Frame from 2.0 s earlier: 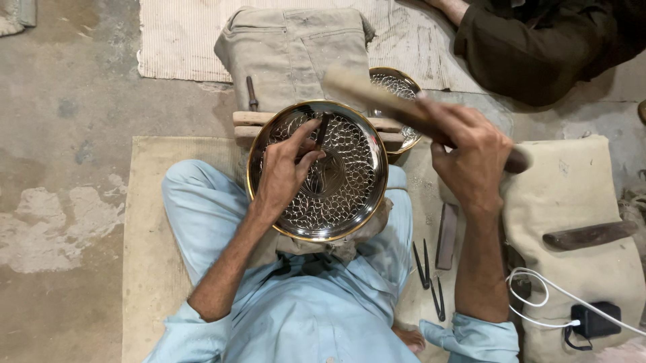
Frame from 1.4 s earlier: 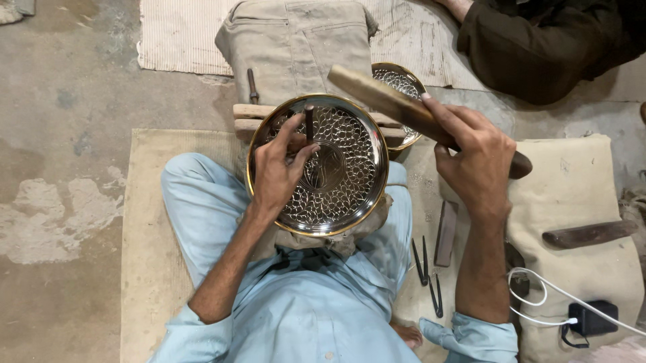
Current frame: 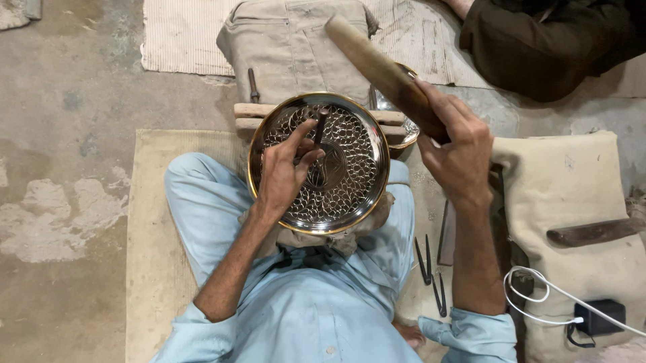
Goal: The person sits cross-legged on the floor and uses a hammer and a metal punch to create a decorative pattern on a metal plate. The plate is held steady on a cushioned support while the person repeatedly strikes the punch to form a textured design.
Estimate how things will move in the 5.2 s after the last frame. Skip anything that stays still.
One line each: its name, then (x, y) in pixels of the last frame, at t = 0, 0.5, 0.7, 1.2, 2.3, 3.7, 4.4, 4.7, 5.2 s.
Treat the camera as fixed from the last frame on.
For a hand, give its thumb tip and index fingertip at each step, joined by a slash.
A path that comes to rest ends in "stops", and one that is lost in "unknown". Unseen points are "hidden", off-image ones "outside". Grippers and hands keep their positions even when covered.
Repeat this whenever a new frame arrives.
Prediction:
long wooden striking stick: (409, 96) (396, 152) (369, 268) (353, 296) (353, 296) (380, 297) (467, 105) (441, 90) (441, 97)
dark metal punch: (319, 133) (266, 113) (203, 118) (240, 148) (263, 126) (328, 100) (346, 115) stops
large patterned metal plate with gold rim: (318, 163) (318, 163) (318, 163) (327, 164) (342, 149) (322, 147) stops
thin beige cord: hidden hidden hidden (358, 218) (347, 209) (334, 208) stops
left hand: (317, 151)/(315, 119) (280, 129)/(260, 102) (227, 135)/(202, 117) (256, 135)/(257, 139) (280, 109)/(281, 110) (339, 124)/(321, 73) (350, 134)/(346, 98) (349, 132)/(349, 99) (348, 132)/(352, 105)
right hand: (428, 129)/(425, 82) (425, 174)/(407, 144) (396, 273)/(361, 253) (400, 209)/(397, 200) (375, 212)/(378, 205) (418, 316)/(404, 289) (445, 159)/(480, 125) (444, 136)/(474, 89) (463, 131)/(470, 80)

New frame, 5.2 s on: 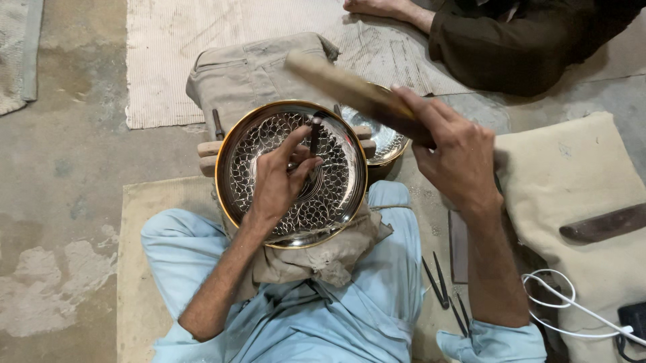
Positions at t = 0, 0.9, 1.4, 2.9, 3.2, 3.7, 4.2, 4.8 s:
long wooden striking stick: (386, 109) (404, 134) (415, 126) (398, 93) (404, 86) (393, 121) (388, 121) (385, 103)
dark metal punch: (314, 142) (334, 145) (331, 144) (320, 134) (318, 135) (318, 133) (316, 135) (305, 132)
left hand: (318, 156)/(315, 132) (325, 162)/(339, 133) (324, 162)/(334, 134) (313, 153)/(319, 123) (312, 153)/(318, 123) (311, 153)/(316, 121) (311, 151)/(315, 120) (305, 149)/(302, 118)
right hand: (416, 135)/(403, 88) (427, 165)/(424, 123) (417, 158)/(429, 118) (403, 133)/(411, 79) (401, 131)/(419, 79) (415, 143)/(391, 98) (411, 141)/(381, 97) (407, 115)/(379, 76)

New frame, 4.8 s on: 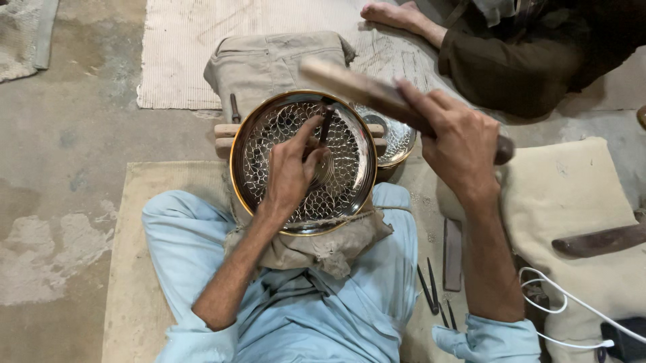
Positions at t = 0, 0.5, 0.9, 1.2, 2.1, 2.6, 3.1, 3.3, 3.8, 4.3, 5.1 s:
long wooden striking stick: (406, 109) (403, 110) (358, 74) (364, 85) (402, 105) (403, 133) (399, 131) (417, 135) (418, 140) (418, 141) (397, 124)
dark metal punch: (324, 130) (316, 132) (304, 139) (306, 137) (333, 126) (341, 136) (346, 134) (346, 134) (345, 137) (344, 139) (332, 134)
left hand: (322, 146)/(323, 116) (320, 148)/(311, 119) (319, 148)/(301, 127) (322, 149)/(302, 127) (328, 142)/(334, 114) (332, 151)/(345, 127) (335, 153)/(349, 120) (333, 155)/(348, 122) (334, 156)/(348, 124) (330, 154)/(348, 124) (324, 149)/(330, 122)
right hand: (425, 123)/(404, 83) (415, 112)/(381, 84) (405, 98)/(383, 51) (398, 97)/(378, 63) (422, 140)/(423, 103) (431, 154)/(423, 120) (427, 154)/(418, 127) (417, 161)/(422, 126) (415, 168)/(418, 134) (414, 169)/(417, 138) (420, 143)/(394, 101)

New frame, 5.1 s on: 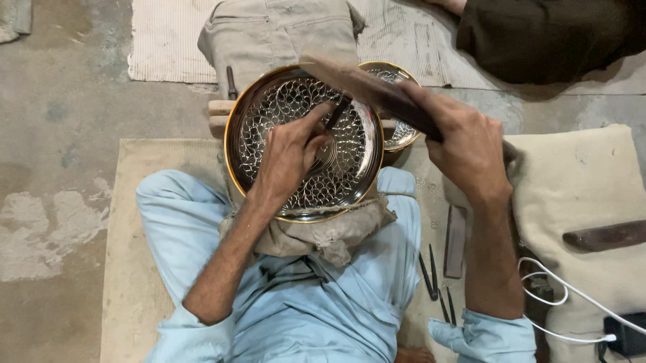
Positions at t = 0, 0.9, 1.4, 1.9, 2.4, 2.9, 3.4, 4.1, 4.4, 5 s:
long wooden striking stick: (406, 107) (374, 72) (402, 79) (395, 84) (418, 93) (411, 102) (404, 128) (428, 134) (422, 129) (435, 126)
dark metal punch: (334, 117) (306, 122) (302, 127) (305, 126) (308, 123) (328, 118) (349, 133) (341, 120) (347, 125) (348, 126)
left hand: (325, 134)/(333, 104) (316, 135)/(300, 109) (319, 138)/(292, 112) (320, 136)/(297, 113) (321, 136)/(300, 108) (326, 132)/(326, 104) (335, 150)/(352, 118) (331, 140)/(343, 108) (337, 147)/(351, 114) (336, 147)/(351, 113)
right hand: (430, 129)/(404, 82) (406, 72)/(382, 34) (427, 66)/(381, 39) (417, 71)/(398, 42) (431, 89)/(405, 74) (441, 110)/(423, 90) (437, 159)/(427, 129) (411, 171)/(428, 150) (415, 167)/(436, 129) (447, 153)/(454, 114)

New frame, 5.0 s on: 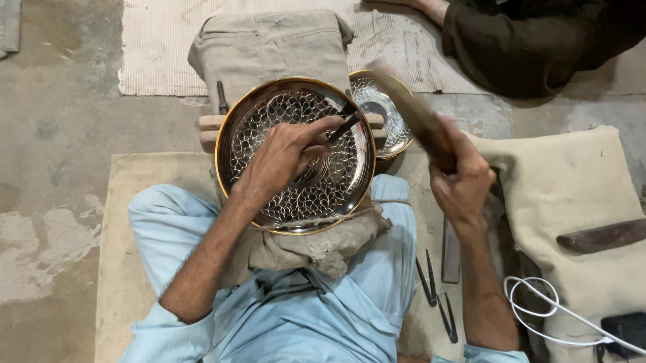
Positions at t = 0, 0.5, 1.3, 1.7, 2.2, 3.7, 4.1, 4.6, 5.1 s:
long wooden striking stick: (426, 129) (409, 133) (413, 100) (416, 117) (428, 125) (449, 113) (416, 131) (412, 128) (419, 122)
dark metal punch: (339, 131) (309, 125) (322, 129) (328, 132) (338, 137) (336, 131) (336, 130) (334, 126) (329, 123)
left hand: (328, 152)/(342, 118) (315, 146)/(307, 113) (320, 151)/(318, 117) (321, 152)/(329, 118) (324, 155)/(341, 122) (322, 151)/(339, 119) (322, 152)/(338, 120) (319, 147)/(335, 115) (317, 146)/(330, 110)
right hand: (438, 156)/(444, 117) (419, 164)/(424, 120) (432, 140)/(429, 89) (431, 144)/(437, 100) (425, 148)/(443, 110) (428, 158)/(453, 118) (441, 154)/(438, 119) (441, 152)/(431, 117) (447, 143)/(432, 105)

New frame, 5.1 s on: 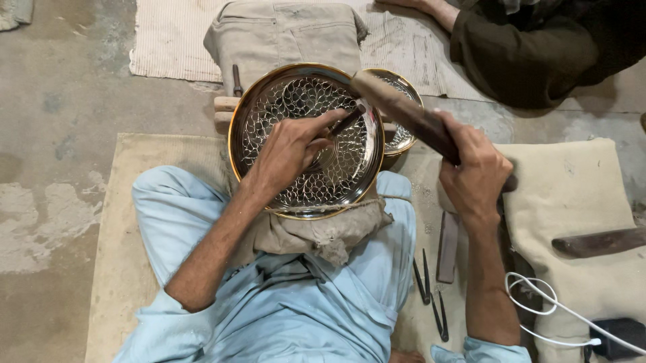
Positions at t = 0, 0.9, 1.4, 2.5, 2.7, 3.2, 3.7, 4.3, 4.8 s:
long wooden striking stick: (430, 129) (435, 110) (430, 108) (400, 94) (445, 118) (435, 112) (445, 130) (445, 125) (450, 132)
dark metal punch: (343, 123) (328, 119) (316, 122) (305, 132) (308, 131) (343, 125) (348, 132) (336, 125) (328, 125)
left hand: (329, 145)/(346, 111) (325, 139)/(326, 104) (320, 141)/(310, 107) (317, 148)/(298, 119) (319, 144)/(302, 117) (330, 147)/(343, 114) (333, 151)/(350, 120) (331, 147)/(334, 109) (328, 146)/(326, 109)
right hand: (455, 151)/(444, 113) (443, 127)/(426, 85) (430, 121)/(404, 87) (431, 101)/(425, 63) (447, 123)/(426, 100) (424, 157)/(458, 113) (443, 157)/(463, 116) (458, 151)/(459, 106) (466, 146)/(446, 109)

